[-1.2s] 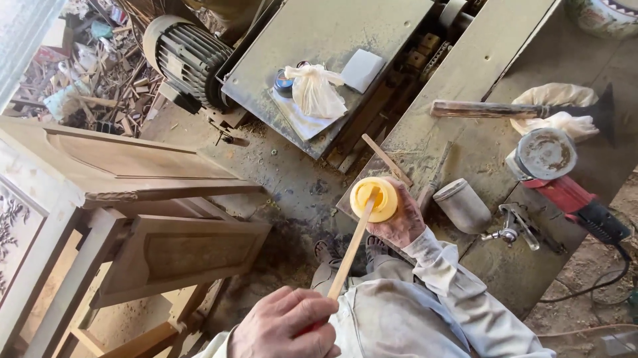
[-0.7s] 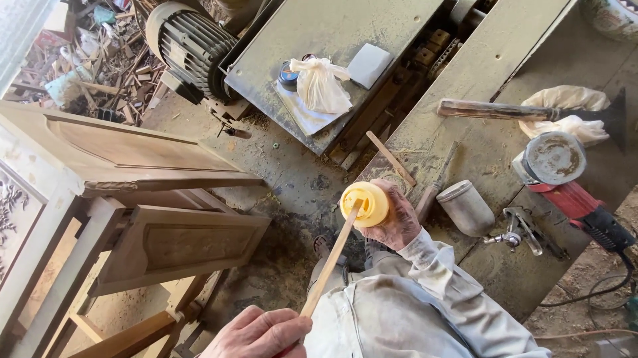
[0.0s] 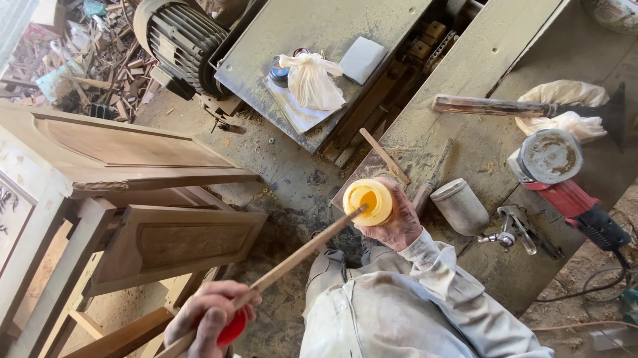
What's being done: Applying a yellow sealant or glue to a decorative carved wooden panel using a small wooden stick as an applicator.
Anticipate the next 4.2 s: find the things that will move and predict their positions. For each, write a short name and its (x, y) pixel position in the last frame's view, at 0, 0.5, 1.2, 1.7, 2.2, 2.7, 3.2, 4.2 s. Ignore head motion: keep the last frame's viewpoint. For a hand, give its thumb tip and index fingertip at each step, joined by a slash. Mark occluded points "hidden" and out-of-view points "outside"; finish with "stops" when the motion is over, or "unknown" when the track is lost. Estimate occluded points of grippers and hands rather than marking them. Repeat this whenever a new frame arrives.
yellow plastic glue jar: (368, 202) (375, 203) (416, 212) (395, 214) (389, 210) (369, 212) (364, 213) (364, 210)
long wooden applicator stick: (267, 280) (257, 272) (373, 182) (394, 164) stops
red jar lid: (230, 326) (226, 316) (355, 211) (356, 215) (375, 208) (357, 214) (347, 212) (346, 205)
left hand: (220, 312)/(237, 318) (211, 299)/(224, 307) (347, 194)/(346, 197) (373, 219)/(370, 199) (373, 232)/(391, 191) (376, 225)/(343, 199) (367, 222)/(336, 207) (367, 215)/(337, 198)
right hand: (365, 212)/(372, 183) (390, 189)/(377, 182) (393, 231)/(424, 186) (375, 229)/(397, 188) (365, 236)/(384, 186) (357, 235)/(372, 190) (350, 235)/(366, 195) (344, 225)/(366, 194)

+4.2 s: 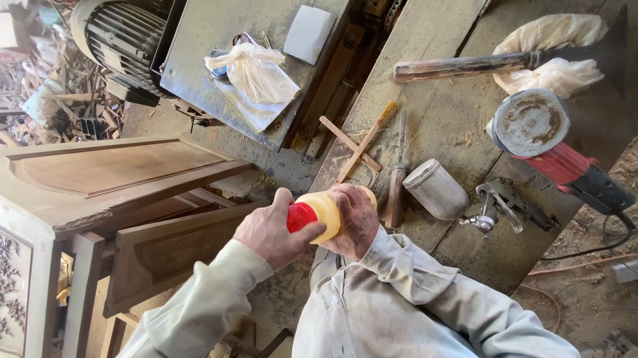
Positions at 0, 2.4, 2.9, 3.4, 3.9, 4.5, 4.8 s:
left hand: (323, 227)/(293, 211) (263, 344)/(272, 335) outside outside outside outside outside

